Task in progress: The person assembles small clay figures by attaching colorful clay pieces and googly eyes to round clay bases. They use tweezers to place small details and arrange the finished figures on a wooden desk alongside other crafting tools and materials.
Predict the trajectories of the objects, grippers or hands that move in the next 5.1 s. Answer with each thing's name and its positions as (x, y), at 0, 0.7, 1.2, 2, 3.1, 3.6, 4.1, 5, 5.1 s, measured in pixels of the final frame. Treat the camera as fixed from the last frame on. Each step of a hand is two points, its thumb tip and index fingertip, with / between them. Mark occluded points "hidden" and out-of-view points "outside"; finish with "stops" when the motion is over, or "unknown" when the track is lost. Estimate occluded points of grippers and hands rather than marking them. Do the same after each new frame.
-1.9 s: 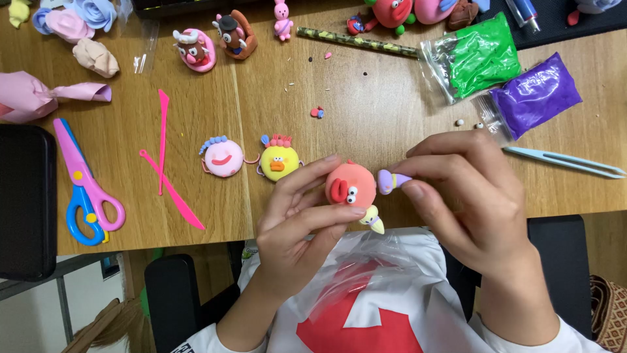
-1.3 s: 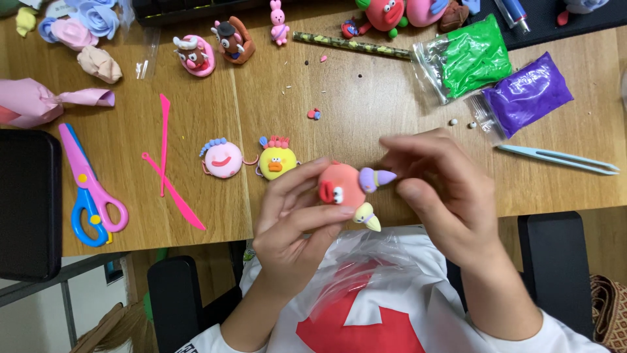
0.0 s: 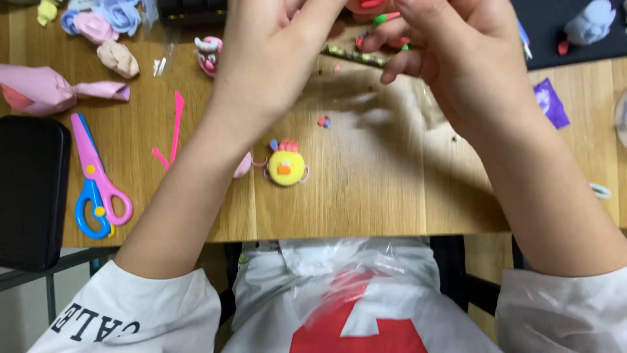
coral round clay face with red lips: (366, 5) (368, 23) (370, 26) (373, 25) (372, 32) (374, 37) (377, 25) (379, 36) (378, 33)
purple clay cone: hidden outside (350, 2) (351, 0) (348, 10) (353, 17) outside (368, 9) (368, 5)
pale yellow clay cone: hidden outside outside outside (395, 3) (400, 8) outside (409, 12) (409, 7)
right hand: (401, 2)/outside (398, 42)/(387, 14) (400, 45)/(391, 32) (404, 42)/(387, 27) (391, 57)/(390, 34) (396, 62)/(395, 37) (403, 46)/(397, 10) (412, 25)/(398, 13) (415, 19)/(399, 7)

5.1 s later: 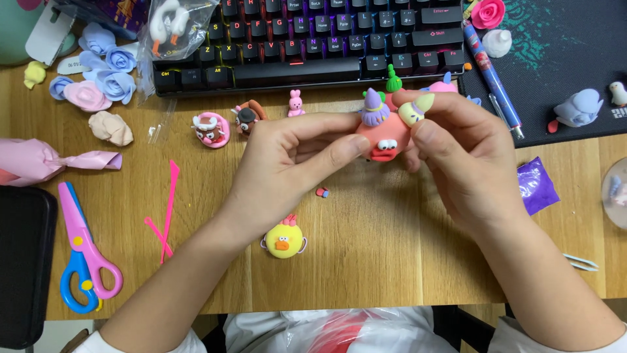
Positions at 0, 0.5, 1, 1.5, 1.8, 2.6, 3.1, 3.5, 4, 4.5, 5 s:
coral round clay face with red lips: (383, 136) (359, 154) (362, 130) (365, 132) (365, 137) (366, 131) stops
purple clay cone: (373, 109) (391, 137) (405, 123) (409, 125) (411, 131) (411, 122) (411, 117) (409, 114) (409, 118) stops
pale yellow clay cone: (414, 110) (398, 131) (380, 155) (383, 161) (387, 170) (388, 160) (390, 160) (390, 158) (388, 159) stops
left hand: (362, 147)/(374, 120) (361, 155)/(371, 135) (369, 157)/(371, 97) (371, 164)/(366, 100) (368, 169)/(368, 104) (369, 167)/(365, 95) (368, 164)/(362, 93) (368, 164)/(362, 92) (368, 165)/(363, 99) stops
right hand: (421, 127)/(403, 103) (387, 155)/(381, 123) (398, 144)/(396, 108) (400, 145)/(398, 108) (403, 154)/(404, 114) (402, 142)/(397, 106) (404, 136)/(398, 106) (409, 134)/(392, 103) (399, 134)/(401, 105) (399, 140)/(395, 107) (399, 139)/(402, 108)

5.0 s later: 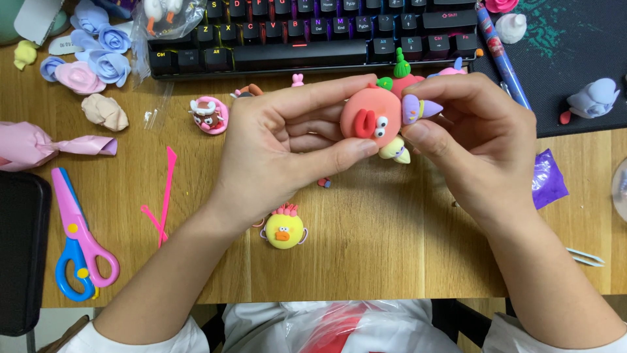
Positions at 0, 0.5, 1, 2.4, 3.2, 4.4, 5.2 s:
coral round clay face with red lips: (370, 117) (371, 117) (373, 121) (371, 124) (360, 98) (369, 114) (369, 110)
purple clay cone: (419, 109) (420, 110) (421, 105) (416, 116) (397, 70) (406, 85) (404, 79)
pale yellow clay cone: (395, 150) (393, 150) (395, 154) (395, 153) (403, 118) (409, 131) (410, 126)
left hand: (375, 152)/(370, 81) (371, 152)/(370, 81) (374, 154)/(373, 86) (373, 161)/(372, 88) (371, 137)/(350, 74) (380, 155)/(356, 93) (376, 153)/(354, 96)
right hand: (408, 127)/(412, 94) (410, 128)/(411, 94) (411, 124)/(414, 89) (408, 133)/(407, 99) (395, 142)/(417, 86) (395, 145)/(418, 116) (396, 143)/(417, 110)

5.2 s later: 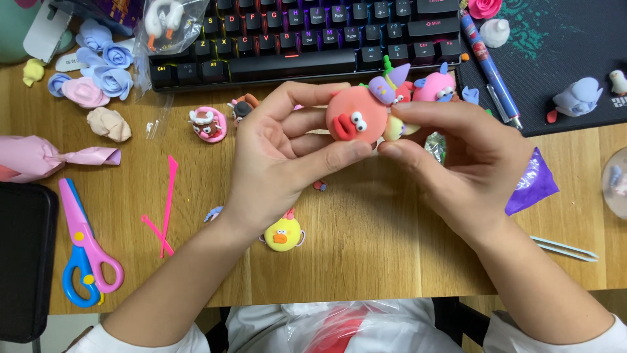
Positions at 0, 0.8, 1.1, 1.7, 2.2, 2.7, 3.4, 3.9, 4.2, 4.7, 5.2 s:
coral round clay face with red lips: (357, 115) (358, 116) (357, 116) (358, 117) (354, 113) (357, 117) (356, 120) (360, 121) (370, 134) (368, 134) (355, 121)
purple clay cone: (388, 85) (389, 86) (389, 88) (388, 88) (384, 80) (387, 85) (386, 91) (396, 95) (411, 113) (406, 113) (375, 80)
pale yellow clay cone: (399, 128) (403, 123) (402, 126) (401, 128) (404, 129) (401, 128) (398, 134) (401, 136) (402, 150) (396, 148) (393, 108)
left hand: (365, 155)/(343, 102) (364, 153)/(345, 99) (365, 152)/(345, 100) (366, 153)/(344, 102) (363, 152)/(337, 101) (366, 155)/(343, 104) (365, 156)/(341, 111) (369, 158)/(351, 100) (376, 169)/(364, 110) (374, 169)/(362, 112) (371, 163)/(335, 109)
right hand: (386, 145)/(405, 113) (393, 139)/(415, 103) (388, 140)/(409, 107) (385, 142)/(410, 111) (387, 142)/(411, 111) (384, 141)/(406, 109) (384, 146)/(402, 119) (443, 115)/(439, 83) (407, 121)/(393, 97) (402, 122)/(393, 105) (394, 129)/(381, 98)

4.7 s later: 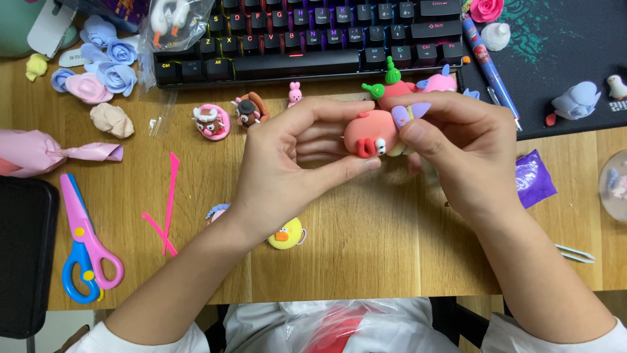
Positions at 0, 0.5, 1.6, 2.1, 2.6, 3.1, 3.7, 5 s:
coral round clay face with red lips: (371, 133) (359, 121) (337, 202) (381, 149) (384, 241) (386, 229) stops
purple clay cone: (409, 114) (379, 80) (372, 144) (420, 113) (391, 212) (389, 200) stops
pale yellow clay cone: (397, 148) (395, 109) (379, 160) (391, 181) (402, 200) (412, 219) stops
clear plastic bag: (333, 325) (333, 325) (333, 325) (333, 325) (333, 325) (333, 325) (338, 311) (318, 327)
left hand: (377, 168)/(366, 111) (374, 162)/(339, 108) (356, 249)/(320, 202) (253, 242)/(207, 174) (179, 300)/(168, 269) outside (322, 312)/(319, 312) (328, 270)/(314, 235)
right hand: (404, 123)/(396, 105) (397, 129)/(384, 98) (368, 155)/(357, 143) (412, 127)/(402, 108) (399, 222)/(380, 193) (399, 352)/(384, 341) (349, 325)/(349, 319) outside

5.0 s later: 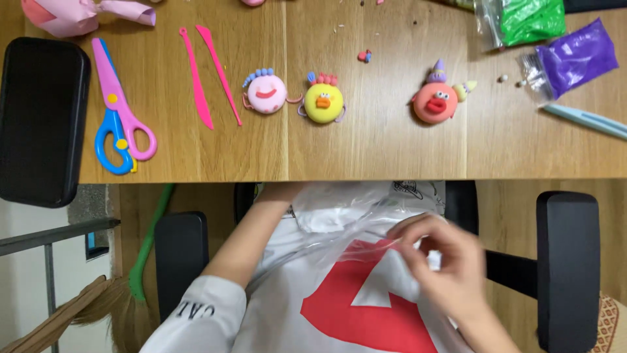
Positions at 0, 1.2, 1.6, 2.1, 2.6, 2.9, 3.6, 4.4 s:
yellow clay duck face: (323, 101) (323, 101) (325, 96) (351, 94) (337, 91) (345, 82) stops
clear plastic bag: (348, 230) (372, 216) stops
left hand: (357, 183)/(341, 153) (349, 117)/(319, 62) (337, 102)/(321, 64) (355, 122)/(330, 68) (342, 108)/(331, 72) (353, 79)/(344, 36) (370, 55)/(364, 46) (347, 40)/(354, 46)
right hand: (403, 246)/(403, 250) (436, 38)/(450, 51) (426, 47)/(445, 55) (422, 45)/(437, 46) (431, 25)/(427, 43) (451, 8)/(447, 44) (423, 29)/(434, 33) (427, 23)/(426, 23)

